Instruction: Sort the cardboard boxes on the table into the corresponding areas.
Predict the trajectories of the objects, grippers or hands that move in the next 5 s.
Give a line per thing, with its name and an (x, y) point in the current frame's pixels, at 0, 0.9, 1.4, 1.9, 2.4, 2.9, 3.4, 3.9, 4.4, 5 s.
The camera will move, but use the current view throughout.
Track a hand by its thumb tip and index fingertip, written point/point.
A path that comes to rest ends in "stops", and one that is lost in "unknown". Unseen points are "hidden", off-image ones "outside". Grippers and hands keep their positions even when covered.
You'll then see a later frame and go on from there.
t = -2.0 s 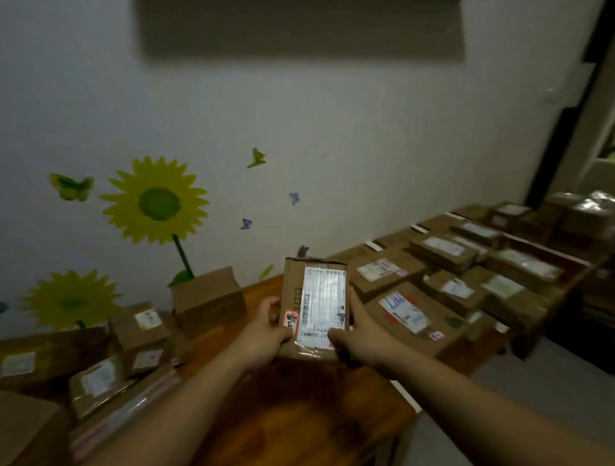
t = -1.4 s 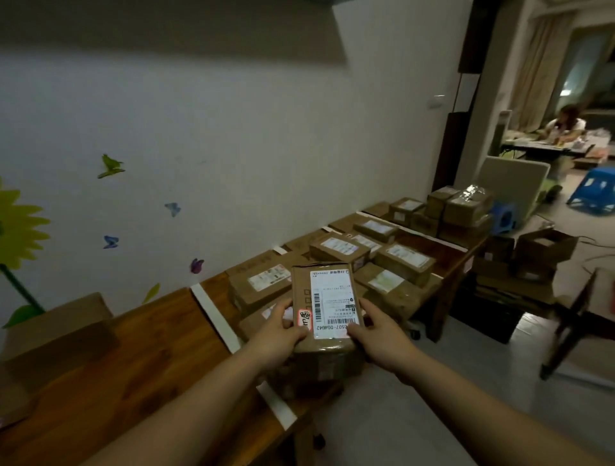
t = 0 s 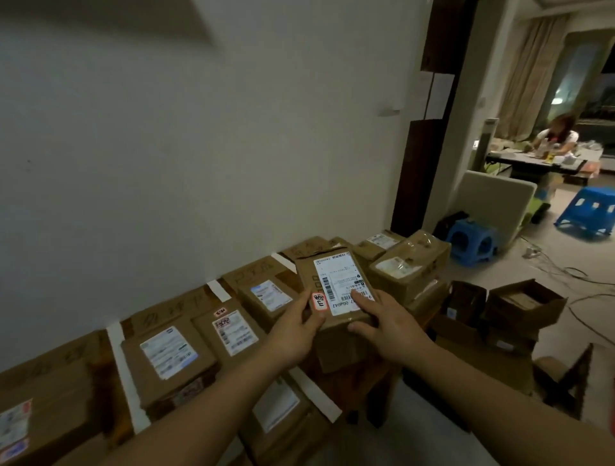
tall cardboard box with white label and small red-edged sticker: (334, 295) (310, 273) (302, 276) (304, 278) (307, 267) stops
left hand: (326, 304)/(322, 280) (293, 304)/(277, 281) (290, 313)/(277, 296) (284, 302)/(270, 281) (176, 327)/(140, 305) unknown
right hand: (346, 321)/(351, 284) (324, 280)/(321, 260) (317, 279)/(310, 262) (319, 283)/(307, 261) (217, 293)/(201, 273) outside unknown

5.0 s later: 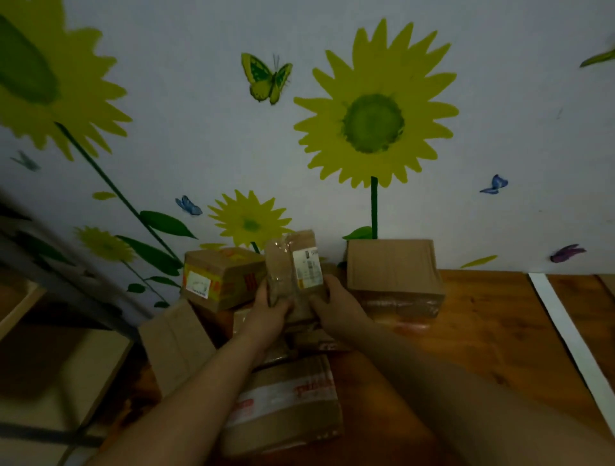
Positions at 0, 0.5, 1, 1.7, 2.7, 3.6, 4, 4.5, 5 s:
small creased cardboard box with wraparound white label: (295, 272) (262, 323) (302, 401) hidden hidden hidden outside outside outside
left hand: (289, 297)/(272, 272) (207, 339)/(223, 320) (154, 389)/(204, 388) unknown
right hand: (309, 294)/(310, 277) (281, 293)/(311, 239) outside/(432, 391) unknown

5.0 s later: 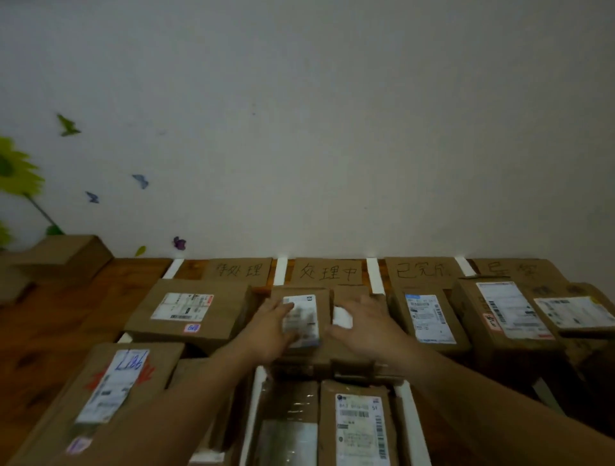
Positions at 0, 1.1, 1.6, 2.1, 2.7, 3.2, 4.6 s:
small creased cardboard box with wraparound white label: (350, 315) hidden hidden hidden (363, 312) stops
left hand: (299, 328)/(296, 295) outside outside outside outside outside outside
right hand: (322, 327)/(328, 297) outside outside outside outside outside outside

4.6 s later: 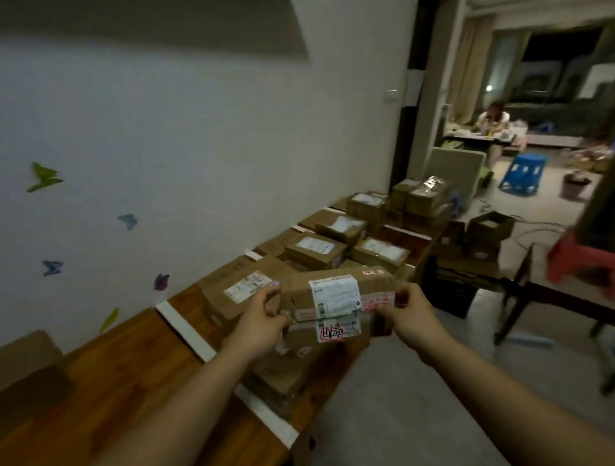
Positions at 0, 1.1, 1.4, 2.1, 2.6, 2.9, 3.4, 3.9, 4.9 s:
cardboard box with red-and-white tape: (336, 306) (462, 218) (432, 211) (380, 211) (369, 238) (377, 263) (378, 263) hidden hidden
left hand: (289, 312)/(281, 283) (444, 212)/(433, 200) (417, 202)/(413, 199) (365, 204)/(353, 207) (350, 224)/(338, 230) (380, 257)/(367, 249) (382, 264)/(360, 253) (273, 332)/(231, 331) outside
right hand: (377, 302)/(388, 290) (477, 227)/(494, 203) (452, 229)/(448, 201) (408, 214)/(387, 198) (397, 242)/(379, 220) (403, 271)/(381, 257) (399, 266)/(373, 261) (311, 296)/(292, 292) (55, 360)/(67, 353)

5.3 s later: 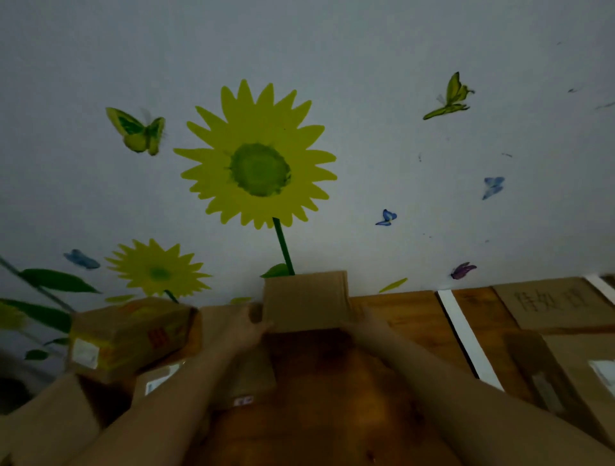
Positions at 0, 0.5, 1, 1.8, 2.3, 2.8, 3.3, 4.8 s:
wide cardboard box with white label and blue-lettered sticker: (306, 303) (326, 321) (352, 314) (498, 425) outside hidden hidden outside
left hand: (272, 321)/(259, 304) (275, 298)/(282, 306) (274, 330)/(302, 352) outside unknown
right hand: (335, 321)/(348, 307) (350, 303)/(352, 308) (445, 315)/(425, 318) unknown

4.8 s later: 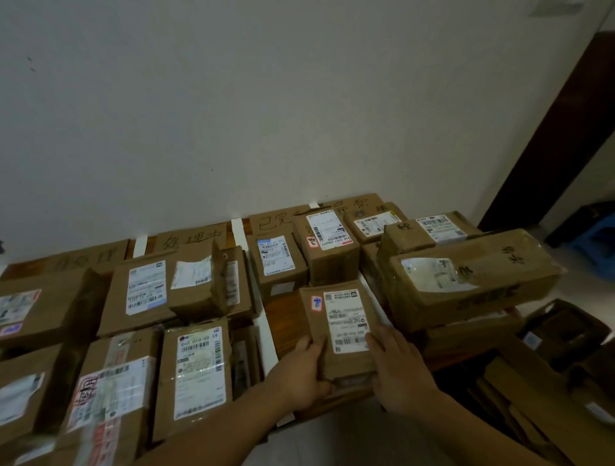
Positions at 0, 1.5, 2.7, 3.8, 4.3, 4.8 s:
left hand: (337, 384)/(328, 324) outside outside outside outside outside
right hand: (365, 370)/(362, 329) outside outside outside outside outside

